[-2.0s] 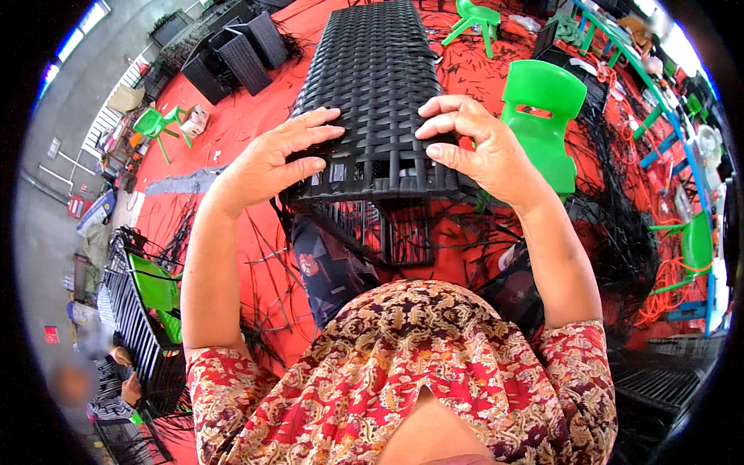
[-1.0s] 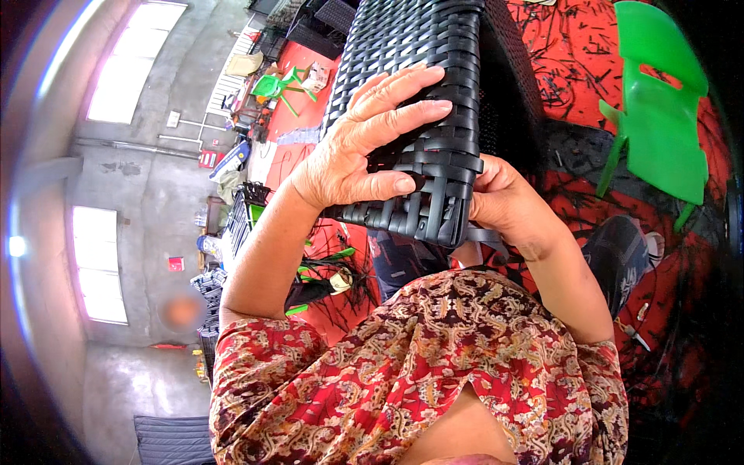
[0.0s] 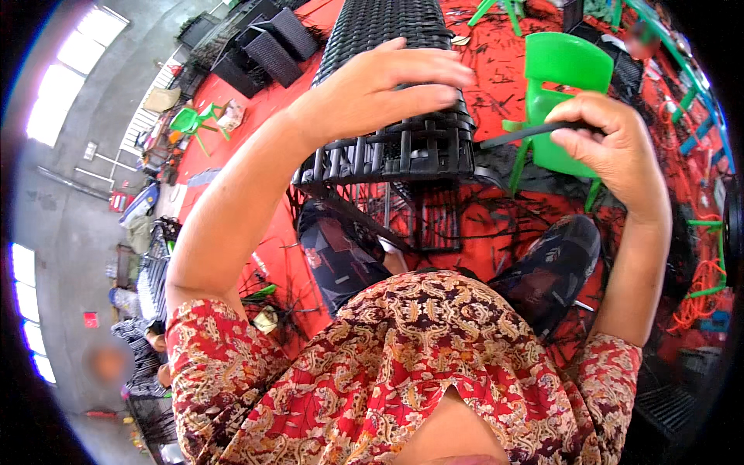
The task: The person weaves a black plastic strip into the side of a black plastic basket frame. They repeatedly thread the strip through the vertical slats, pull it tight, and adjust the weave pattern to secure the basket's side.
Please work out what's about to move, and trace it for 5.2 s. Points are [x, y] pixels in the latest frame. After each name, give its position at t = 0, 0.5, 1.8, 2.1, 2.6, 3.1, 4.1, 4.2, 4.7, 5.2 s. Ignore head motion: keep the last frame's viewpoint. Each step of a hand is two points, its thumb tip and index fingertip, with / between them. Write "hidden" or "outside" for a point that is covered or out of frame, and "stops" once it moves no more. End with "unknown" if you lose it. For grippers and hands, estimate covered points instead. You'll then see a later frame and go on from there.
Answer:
black plastic strip: [537, 130] [626, 167] outside [535, 88] [562, 190] [514, 142] [513, 168] [509, 168] [452, 155] [447, 154]
left hand: [449, 105]/[471, 87] [511, 144]/[497, 153] [188, 17]/outside [468, 28]/[481, 17] [426, 68]/[440, 37] [403, 162]/[403, 148] [413, 167]/[410, 154] [413, 167]/[412, 154] [408, 166]/[409, 150] [338, 173]/[337, 164]
right hand: [564, 136]/[559, 128] [704, 265]/[705, 266] [647, 97]/[639, 92] outside [467, 8]/outside [595, 158]/[586, 139] [569, 175]/[561, 163] [560, 175]/[548, 158] [488, 172]/[470, 151] [473, 168]/[454, 148]

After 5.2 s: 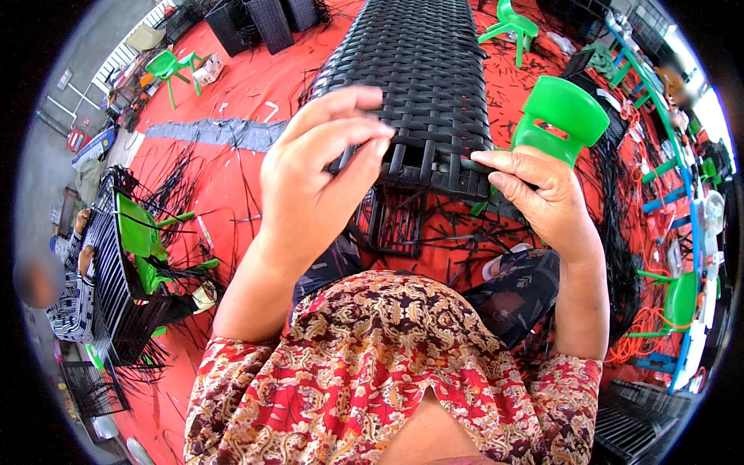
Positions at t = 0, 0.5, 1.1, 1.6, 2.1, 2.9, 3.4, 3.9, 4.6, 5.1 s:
black plastic strip: [472, 163] [468, 162] [467, 161] [473, 163] [473, 165] [465, 143] [463, 154] [471, 154] [480, 164] [445, 163]
left hand: [377, 154]/[383, 145] [395, 207]/[389, 186] [410, 160]/[426, 151] [432, 193]/[439, 158] [450, 203]/[465, 172] [430, 200]/[451, 171] [428, 195]/[451, 158] [437, 198]/[451, 170] [456, 218]/[481, 178] [424, 208]/[448, 169]
right hand: [492, 181]/[479, 160] [490, 181]/[477, 159] [486, 180]/[471, 156] [496, 179]/[483, 156] [482, 180]/[476, 159] [462, 138]/[457, 121] [470, 163]/[464, 131] [479, 165]/[471, 144] [482, 174]/[484, 160] [449, 164]/[445, 151]

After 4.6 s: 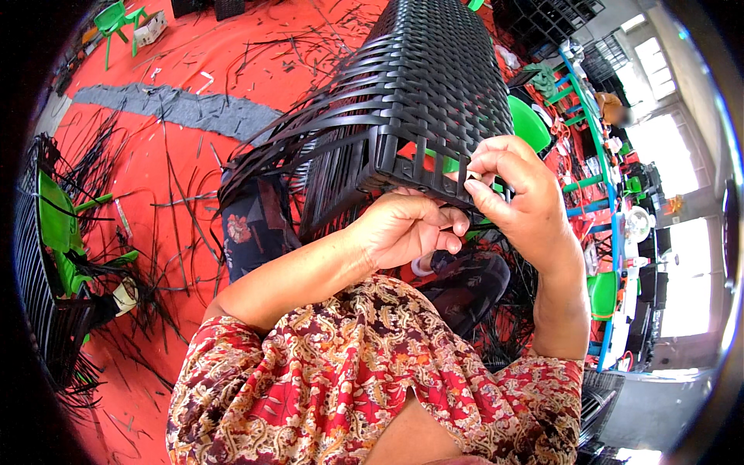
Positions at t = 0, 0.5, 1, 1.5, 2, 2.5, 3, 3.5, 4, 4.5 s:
black plastic strip: [473, 176] [446, 170] [431, 136] [423, 157] [417, 146] [403, 150] [396, 121] [412, 154] [387, 144] [378, 130]
left hand: [442, 221]/[468, 187] [419, 210]/[441, 175] [389, 178]/[405, 143] [386, 180]/[405, 148] [389, 179]/[396, 155] [391, 183]/[379, 191] [393, 217]/[405, 158] [358, 167]/[360, 139] [355, 155]/[365, 138] [357, 126]/[346, 114]
right hand: [474, 185]/[481, 173] [451, 172]/[455, 161] [438, 135]/[426, 117] [431, 159]/[436, 150] [425, 160]/[431, 146] [421, 149]/[411, 141] [406, 113]/[398, 103] [422, 138]/[428, 130] [395, 139]/[408, 129] [415, 132]/[425, 114]

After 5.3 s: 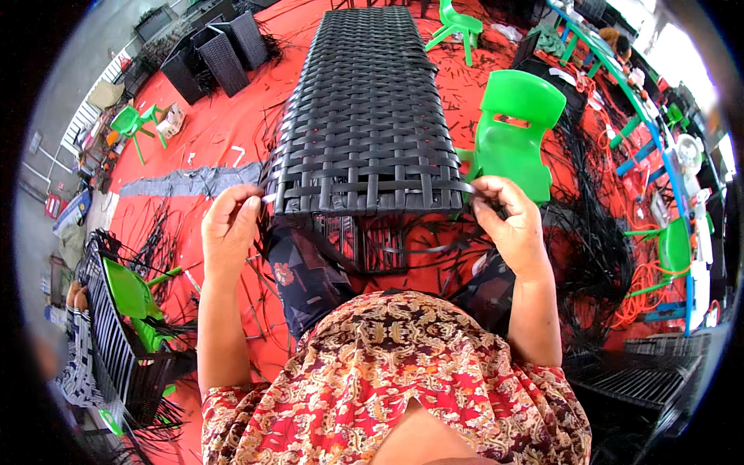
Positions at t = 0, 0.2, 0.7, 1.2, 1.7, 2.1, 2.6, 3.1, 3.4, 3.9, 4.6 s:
black plastic strip: [370, 186] [367, 186] [375, 181] [322, 181] [259, 196] [290, 172] [282, 182] [296, 186] [300, 177] [277, 170] hidden
left hand: [251, 198]/[258, 193] [196, 226]/[195, 222] [253, 212]/[262, 206] [197, 218]/[199, 222] [182, 242]/[178, 242] [285, 196]/[286, 165] [276, 190]/[276, 168] [290, 183]/[284, 151] [294, 176]/[286, 144] [274, 177]/[266, 145] [352, 168]/[353, 111]
right hand: [478, 203]/[477, 188] [509, 190]/[508, 178] [519, 162]/[514, 139] [480, 153]/[474, 140] [437, 177]/[432, 162] [471, 179]/[459, 161] [435, 189]/[420, 157] [407, 180]/[385, 156] [387, 175]/[356, 145] [297, 172]/[272, 146] [494, 109]/[480, 105]

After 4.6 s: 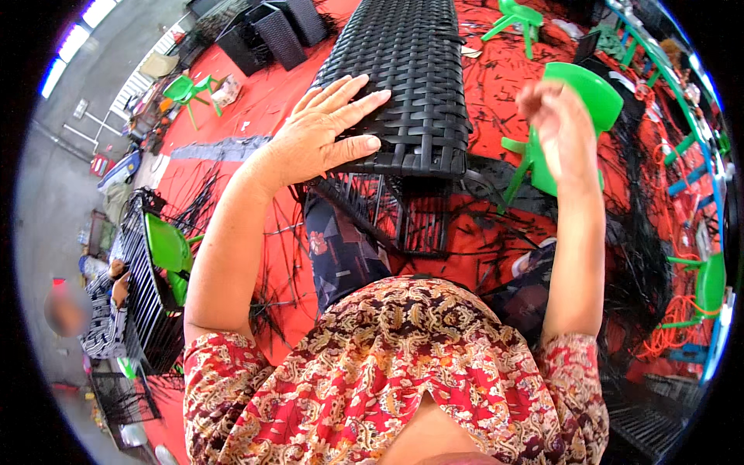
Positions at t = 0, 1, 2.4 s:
black plastic strip: hidden [458, 185] [491, 203]
right hand: [525, 96]/[511, 91] [429, 163]/[401, 147] [462, 170]/[459, 174]

